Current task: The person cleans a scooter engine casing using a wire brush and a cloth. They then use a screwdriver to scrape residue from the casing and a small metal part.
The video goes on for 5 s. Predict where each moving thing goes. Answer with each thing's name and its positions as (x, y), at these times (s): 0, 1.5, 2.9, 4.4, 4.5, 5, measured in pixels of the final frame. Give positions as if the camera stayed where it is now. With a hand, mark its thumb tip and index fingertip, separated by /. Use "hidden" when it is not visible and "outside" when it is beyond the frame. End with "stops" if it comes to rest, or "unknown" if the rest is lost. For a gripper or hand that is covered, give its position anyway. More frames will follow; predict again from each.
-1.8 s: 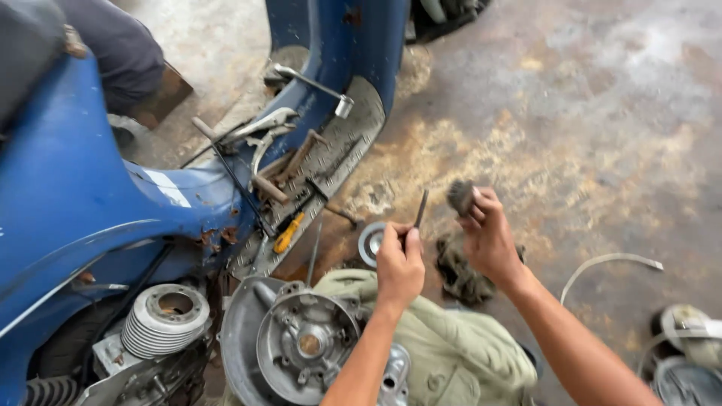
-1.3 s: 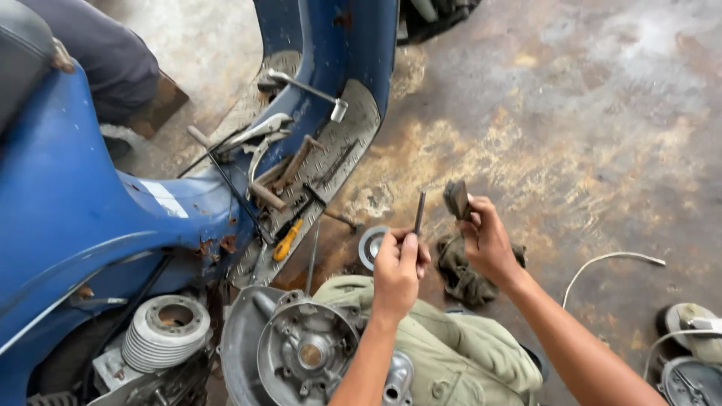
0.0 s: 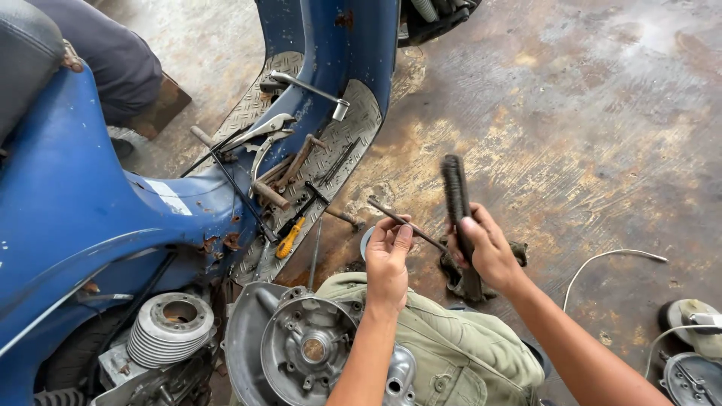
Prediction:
thin metal stud rod: (406, 224) (423, 204) (426, 203) (415, 212) (416, 210) (417, 221)
wire brush: (460, 223) (452, 200) (465, 198) (462, 198) (463, 200) (439, 212)
left hand: (409, 229)/(408, 218) (419, 233)/(420, 230) (420, 236)/(425, 227) (420, 241)/(420, 220) (420, 243)/(428, 217) (413, 234)/(418, 226)
right hand: (467, 218)/(453, 210) (452, 219)/(456, 187) (457, 213)/(468, 190) (459, 212)/(466, 183) (456, 221)/(464, 189) (440, 222)/(442, 201)

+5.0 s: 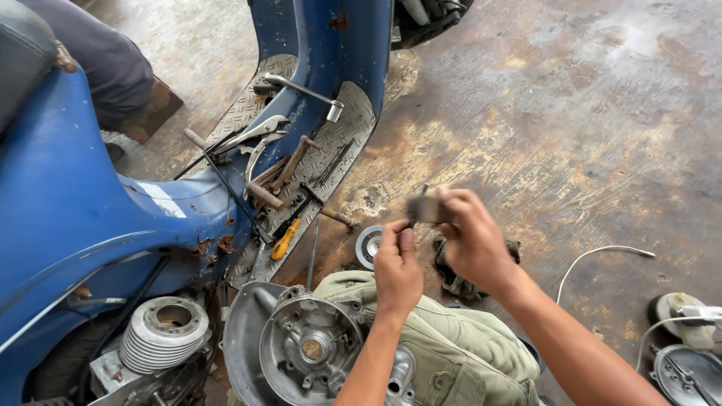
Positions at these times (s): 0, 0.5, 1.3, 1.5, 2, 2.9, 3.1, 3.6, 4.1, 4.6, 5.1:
thin metal stud rod: (413, 219) (411, 216) (411, 211) (407, 214) (417, 211) (408, 211) (409, 211) (396, 207) (401, 214) (397, 220) (395, 218)
wire brush: (434, 210) (424, 210) (448, 195) (430, 204) (441, 209) (453, 198) (433, 206) (443, 207) (443, 196) (424, 208) (441, 205)
left hand: (409, 232)/(414, 224) (406, 234)/(412, 224) (406, 235)/(410, 224) (402, 236)/(408, 225) (407, 233)/(416, 225) (404, 233)/(412, 229) (403, 232)/(413, 232) (387, 229)/(399, 228) (389, 234)/(399, 237) (385, 238)/(400, 245) (384, 237)/(398, 242)
right hand: (435, 220)/(437, 198) (427, 219)/(427, 193) (440, 211)/(447, 191) (433, 216)/(434, 200) (439, 226)/(444, 206) (440, 212)/(454, 192) (432, 216)/(434, 196) (437, 222)/(442, 207) (428, 204)/(442, 190) (425, 220)/(425, 204) (433, 218)/(438, 201)

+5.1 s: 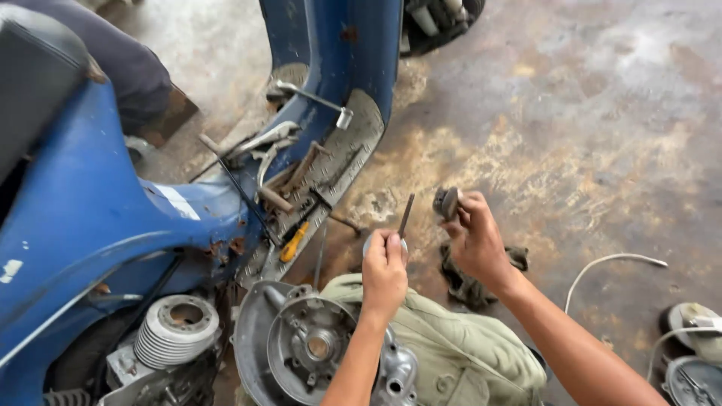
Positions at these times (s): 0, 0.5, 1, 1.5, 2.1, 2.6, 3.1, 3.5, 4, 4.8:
thin metal stud rod: (405, 219) (412, 215) (404, 216) (406, 217) (396, 230) (417, 225) (408, 213) (410, 222) (403, 217) (406, 222)
wire brush: (450, 206) (429, 220) (443, 211) (459, 206) (452, 234) (470, 204) (457, 190) (423, 212) (420, 206) (428, 213)
left hand: (394, 238)/(407, 242) (404, 233)/(414, 235) (394, 235)/(403, 238) (394, 236)/(403, 234) (400, 234)/(402, 229) (398, 249)/(405, 243) (393, 241)/(409, 243) (402, 239)/(408, 238) (398, 234)/(403, 230) (400, 240)/(404, 236)
right hand: (443, 220)/(447, 203) (425, 230)/(429, 214) (440, 225)/(445, 210) (456, 216)/(466, 194) (443, 241)/(440, 213) (451, 215)/(459, 180) (460, 197)/(453, 168) (421, 233)/(431, 207) (417, 225)/(428, 200) (425, 228)/(431, 197)

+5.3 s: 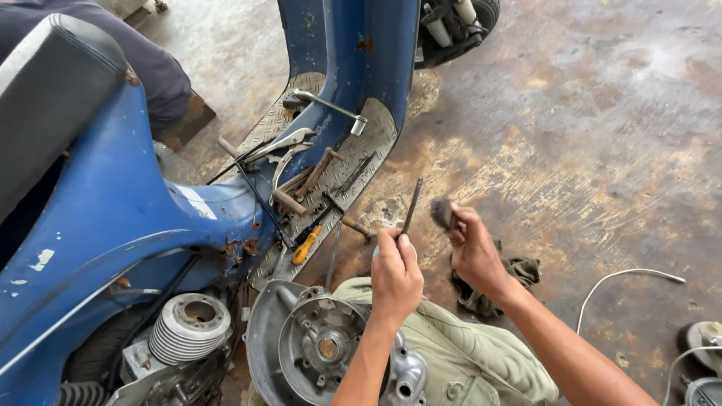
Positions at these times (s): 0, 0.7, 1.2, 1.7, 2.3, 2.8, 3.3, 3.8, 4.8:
thin metal stud rod: (411, 211) (414, 218) (410, 218) (414, 227) (408, 231) (429, 244) (428, 246) (432, 250) (371, 260)
wire brush: (448, 218) (443, 214) (445, 215) (436, 214) (435, 210) (473, 219) (471, 224) (472, 225) (442, 245)
left hand: (405, 239)/(408, 237) (411, 245)/(412, 241) (407, 245)/(409, 240) (412, 256)/(406, 247) (406, 260)/(405, 249) (417, 271)/(414, 257) (415, 271)/(411, 259) (429, 273)/(419, 253) (377, 258)/(372, 257)
right hand: (444, 232)/(449, 212) (439, 228)/(444, 211) (446, 227)/(446, 211) (444, 229)/(439, 210) (450, 228)/(440, 210) (487, 208)/(473, 196) (482, 215)/(466, 203) (458, 230)/(464, 192) (444, 260)/(443, 247)

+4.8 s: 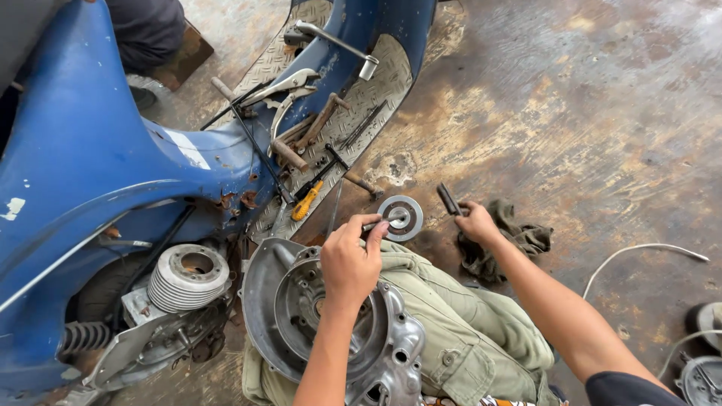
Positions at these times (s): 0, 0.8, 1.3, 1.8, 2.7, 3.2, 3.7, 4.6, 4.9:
thin metal stud rod: (378, 226) (343, 220) (383, 215) (409, 217) (385, 203) (168, 394) (189, 390) hidden hidden
wire brush: (453, 205) hidden hidden hidden (369, 323) stops
brown cloth: hidden hidden hidden hidden hidden (289, 341) (289, 341) (228, 392) (199, 404)
left hand: (385, 224)/(379, 222) (356, 221)/(353, 216) (280, 264)/(299, 268) (296, 258)/(321, 241) (312, 268)/(327, 252) outside/(172, 399) (317, 341)/(310, 352) outside/(178, 404) outside
right hand: (454, 221)/(454, 207) (366, 226)/(349, 213) (387, 208)/(375, 196) (416, 206)/(404, 194) (387, 213)/(371, 203) (189, 385)/(167, 392) (197, 388)/(191, 386) outside outside

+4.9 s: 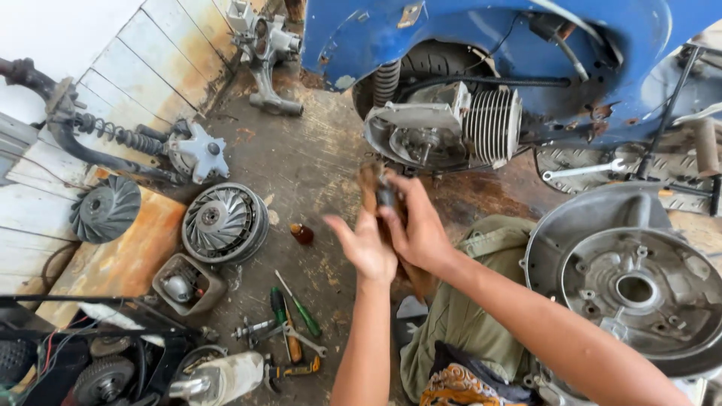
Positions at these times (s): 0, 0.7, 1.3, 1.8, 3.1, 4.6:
thin metal stud rod: hidden hidden (371, 206) (390, 178) outside outside
brown cloth: (386, 214) (397, 241) (366, 221) (412, 264) (451, 260) (451, 260)
aluminium engine casing: (626, 293) (626, 293) (626, 293) (626, 293) (510, 305) (508, 315)
left hand: (314, 212)/(376, 172) (307, 229)/(383, 176) (324, 226)/(387, 202) (395, 237)/(396, 217) outside outside
right hand: (381, 209)/(386, 175) (375, 166)/(383, 173) (374, 215)/(369, 208) (386, 193)/(397, 193) outside outside

